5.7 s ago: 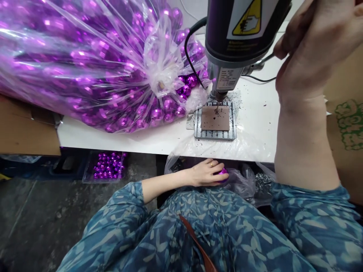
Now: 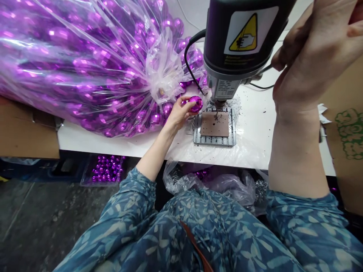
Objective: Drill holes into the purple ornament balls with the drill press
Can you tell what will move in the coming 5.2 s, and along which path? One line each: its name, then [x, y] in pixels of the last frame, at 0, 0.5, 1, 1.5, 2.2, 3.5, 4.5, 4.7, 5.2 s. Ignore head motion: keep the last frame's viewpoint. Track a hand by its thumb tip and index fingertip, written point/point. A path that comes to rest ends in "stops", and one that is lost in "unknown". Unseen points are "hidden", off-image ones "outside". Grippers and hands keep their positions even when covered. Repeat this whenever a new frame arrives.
drill press feed lever: [269, 67] [269, 70] [269, 69] [263, 79] [259, 85] [269, 68] [269, 69] [268, 69] [263, 79]
purple ornament ball: [195, 104] [211, 115] [216, 121] [216, 120] [216, 120] hidden hidden hidden hidden
left hand: [196, 101]/[192, 98] [212, 118]/[207, 109] [218, 129]/[214, 114] stops

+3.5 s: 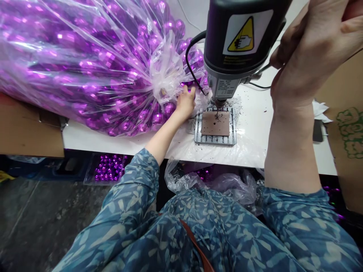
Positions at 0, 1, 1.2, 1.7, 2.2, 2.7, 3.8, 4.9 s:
drill press feed lever: [267, 67] [266, 68] [266, 69] [261, 78] [259, 82] [258, 85] [266, 68] [265, 69]
purple ornament ball: hidden [191, 99] [191, 99] [191, 99] [191, 99] [191, 99] [194, 93] [205, 120]
right hand: outside/[311, 21] outside/[314, 27] outside/[310, 27] [308, 42]/[299, 80] [279, 81]/[271, 99] [268, 95]/[260, 104] outside/[310, 34] outside/[294, 21]

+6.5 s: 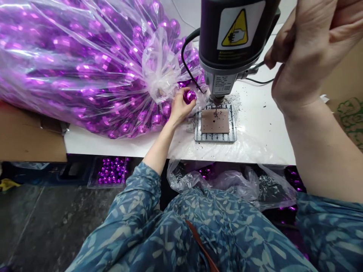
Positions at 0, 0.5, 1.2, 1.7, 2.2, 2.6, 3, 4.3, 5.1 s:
drill press feed lever: [262, 64] [262, 64] [263, 65] [264, 64] [261, 68] [258, 74] [257, 77] [262, 62] [261, 62]
purple ornament ball: [189, 97] [204, 118] [208, 116] [215, 118] [216, 117] [216, 117] [216, 117] hidden hidden
left hand: [196, 100]/[190, 89] [204, 111]/[205, 110] [213, 117]/[204, 111] [219, 124]/[213, 111] [221, 124]/[213, 111] [221, 124]/[213, 111] [221, 124]/[213, 112] [187, 96]/[189, 94] [196, 90]/[188, 89]
right hand: outside/[293, 26] outside/[299, 23] unknown

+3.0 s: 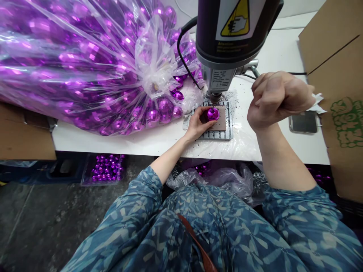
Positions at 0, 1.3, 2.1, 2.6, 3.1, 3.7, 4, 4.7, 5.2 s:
drill press feed lever: [256, 73] [262, 57] [262, 57] [262, 58] [263, 58] [256, 68] [256, 73] [261, 59] [262, 57]
purple ornament ball: hidden hidden [189, 90] [206, 111] [213, 114] [213, 114] [213, 114] [209, 120] hidden
left hand: [218, 121]/[211, 108] [184, 92]/[186, 90] [192, 86]/[185, 85] [208, 111]/[199, 107] [215, 122]/[209, 108] [218, 122]/[211, 109] [218, 122]/[211, 109] [215, 129]/[207, 117] [195, 112]/[200, 107]

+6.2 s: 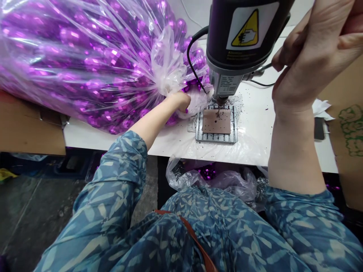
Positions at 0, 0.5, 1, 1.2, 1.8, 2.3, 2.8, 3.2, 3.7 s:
drill press feed lever: [268, 66] [268, 66] [268, 67] [267, 67] [268, 67] [265, 72] [263, 78] [261, 81] [270, 63]
purple ornament ball: hidden [204, 101] [204, 110] [211, 114] [217, 118] [217, 117] [218, 117] [218, 118] [215, 146]
left hand: [183, 113]/[185, 110] [204, 104]/[202, 95] [207, 109]/[203, 104] [212, 114]/[207, 108] [220, 125]/[215, 113] [224, 125]/[216, 112] [223, 125]/[215, 113] [223, 126]/[216, 113] [221, 154]/[216, 141]
right hand: outside/[297, 22] outside/[308, 26] outside/[293, 20] outside/[295, 19] outside/[298, 21] [328, 9]/[293, 59] [288, 76]/[272, 95] [270, 96]/[265, 108] outside/[311, 25]

